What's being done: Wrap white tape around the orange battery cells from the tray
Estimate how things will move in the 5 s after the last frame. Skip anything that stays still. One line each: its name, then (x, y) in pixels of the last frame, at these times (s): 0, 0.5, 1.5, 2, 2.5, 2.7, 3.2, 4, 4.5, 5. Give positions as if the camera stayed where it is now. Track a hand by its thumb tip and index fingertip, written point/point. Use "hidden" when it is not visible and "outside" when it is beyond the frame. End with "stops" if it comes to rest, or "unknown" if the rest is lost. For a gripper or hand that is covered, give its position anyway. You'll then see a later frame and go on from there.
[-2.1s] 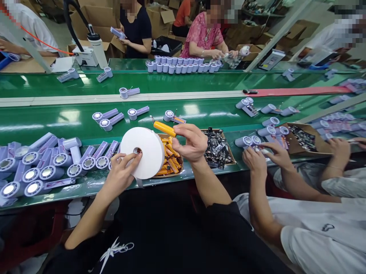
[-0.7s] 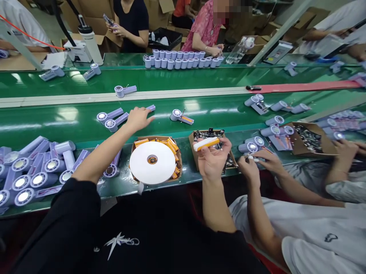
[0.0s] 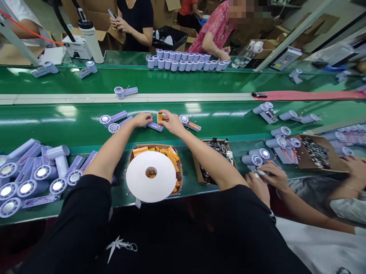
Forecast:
white tape roll: (151, 176) (151, 176) (150, 173) (122, 154) (122, 164) (127, 161) (131, 164) (136, 165) (152, 175) (152, 175)
orange battery cell: (160, 118) (158, 125) (171, 148) stops
orange battery cell: hidden hidden hidden hidden hidden (174, 161) (174, 168) (189, 163) (218, 166) (209, 169)
purple handheld fan housing: (153, 125) (155, 126) (198, 127) stops
purple handheld fan housing: (120, 126) (120, 126) (120, 126) (120, 126) (120, 126) (120, 126) (120, 126) (120, 126) (120, 126) (157, 128)
left hand: (152, 121)/(150, 122) (155, 119)/(155, 121) (135, 192)/(154, 177) (126, 181)/(118, 162) (125, 186)/(119, 167) (126, 184)/(124, 167) (125, 182)/(133, 171) (142, 191)/(146, 177) (160, 158)/(161, 150) (157, 135)/(155, 129)
right hand: (159, 123)/(157, 113) (158, 130)/(155, 124) (173, 181)/(172, 181) (136, 223)/(142, 222) (162, 171)/(158, 165) (176, 153)/(171, 153) (171, 174)/(169, 160) (176, 165)/(181, 146) (214, 165)/(227, 147) (206, 167)/(211, 152)

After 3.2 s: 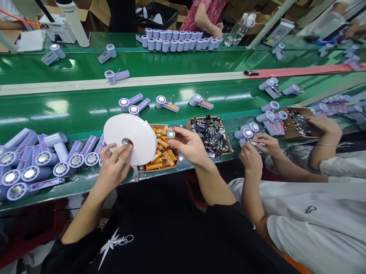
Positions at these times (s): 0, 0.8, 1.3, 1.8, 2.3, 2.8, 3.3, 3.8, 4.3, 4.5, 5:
white tape roll: (130, 140) (135, 139) (151, 150) (151, 150) (151, 150) (151, 150) (151, 150) (151, 150) (133, 139) (110, 140) (122, 145)
orange battery cell: (170, 134) (183, 127) (209, 127) (202, 132) (166, 101) (168, 103) (171, 106) (174, 109) stops
purple handheld fan housing: (139, 107) (139, 107) (139, 107) (152, 109) (156, 111) (161, 111) (161, 112) (168, 107) stops
left hand: (126, 159)/(133, 145) (143, 165)/(145, 148) (157, 134)/(158, 128) (153, 118)/(151, 113) (156, 112)/(153, 110) (162, 110)/(159, 111) (164, 106)/(162, 107) (157, 124)/(161, 114) (138, 160)/(132, 144) (125, 160)/(114, 144) (127, 165)/(124, 151)
right hand: (168, 141)/(165, 131) (172, 130)/(176, 116) (206, 128)/(218, 113) (200, 132)/(204, 121) (162, 105)/(164, 97) (165, 108)/(164, 100) (165, 116)/(162, 112) (177, 112)/(172, 110) (148, 176)/(149, 171) (143, 184)/(149, 186) (162, 143)/(159, 140)

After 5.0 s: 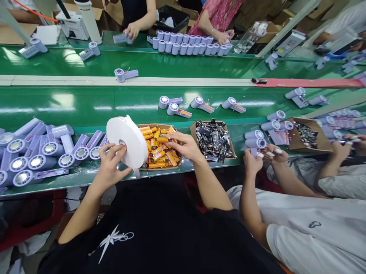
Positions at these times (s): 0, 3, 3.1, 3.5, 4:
white tape roll: (127, 142) (157, 142) stops
orange battery cell: (164, 140) (208, 153) (210, 153) (221, 152) (214, 135)
purple handheld fan housing: (170, 101) (170, 101) (170, 101) (196, 98) (155, 109)
right hand: (166, 142)/(163, 139) (209, 154)/(216, 146) unknown

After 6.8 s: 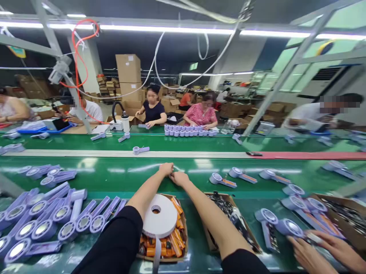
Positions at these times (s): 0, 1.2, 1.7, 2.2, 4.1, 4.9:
white tape roll: (157, 215) (138, 199) (116, 206) (119, 207) (154, 216) (156, 213)
orange battery cell: hidden hidden (166, 215) (172, 211) (191, 203) (200, 225)
purple handheld fan housing: (172, 174) (201, 173) stops
left hand: (178, 173)/(176, 168) (136, 230)/(133, 206) (127, 228)/(117, 205) (124, 231)/(120, 209) (146, 244)/(158, 220) unknown
right hand: (169, 180)/(172, 177) outside (165, 215)/(167, 213) (174, 211)/(178, 203) (188, 205)/(202, 201) (198, 224)/(209, 219)

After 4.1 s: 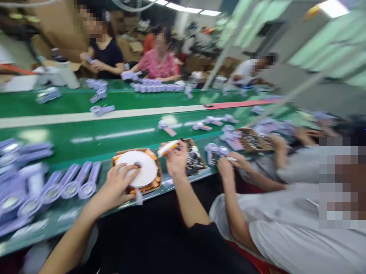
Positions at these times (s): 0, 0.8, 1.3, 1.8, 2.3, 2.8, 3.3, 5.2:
white tape roll: (136, 168) (137, 166) (137, 166) (137, 166) (137, 166) (137, 166) (137, 166) (97, 164)
orange battery cell: (169, 148) (186, 160) (185, 159) (181, 163) (170, 142) (138, 127) (138, 132) (163, 134)
purple handheld fan housing: hidden hidden hidden (130, 130) (132, 131) (134, 133) (137, 134) (158, 132)
right hand: (168, 150)/(178, 144) (176, 162)/(182, 157) (176, 162)/(182, 159) (172, 166)/(177, 161) (163, 148)/(170, 143) (135, 132)/(136, 125) (140, 138)/(139, 134) (146, 167)/(150, 165)

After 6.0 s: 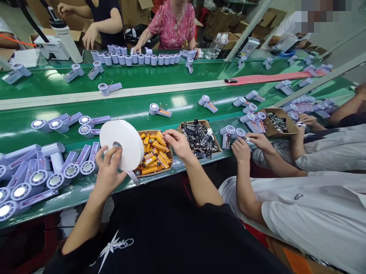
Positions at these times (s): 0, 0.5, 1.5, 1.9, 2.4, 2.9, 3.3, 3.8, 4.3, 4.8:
white tape roll: (121, 145) (121, 148) (136, 155) (132, 153) (144, 158) (145, 154) stops
orange battery cell: hidden (167, 143) (175, 153) (171, 149) (181, 138) (193, 139) (189, 145) (160, 116) (151, 120) hidden
purple handheld fan housing: (91, 131) (91, 131) (91, 131) (91, 131) (91, 131) (91, 131) (124, 127) (145, 121) (147, 121) (149, 118)
left hand: (122, 165)/(123, 149) (122, 167)/(124, 151) (129, 170)/(141, 158) (122, 168)/(138, 158) (143, 176)/(150, 161) (133, 162)/(145, 149) (121, 131)/(123, 131) (143, 122)/(144, 122) (147, 117)/(147, 116) (150, 116)/(151, 114)
right hand: (163, 136)/(160, 136) (164, 139)/(160, 136) (170, 155)/(157, 133) (161, 154)/(155, 142) (186, 134)/(184, 127) (190, 142)/(199, 131) (188, 148)/(194, 139) (159, 119)/(158, 112) (150, 123)/(149, 118) (151, 124)/(150, 121)

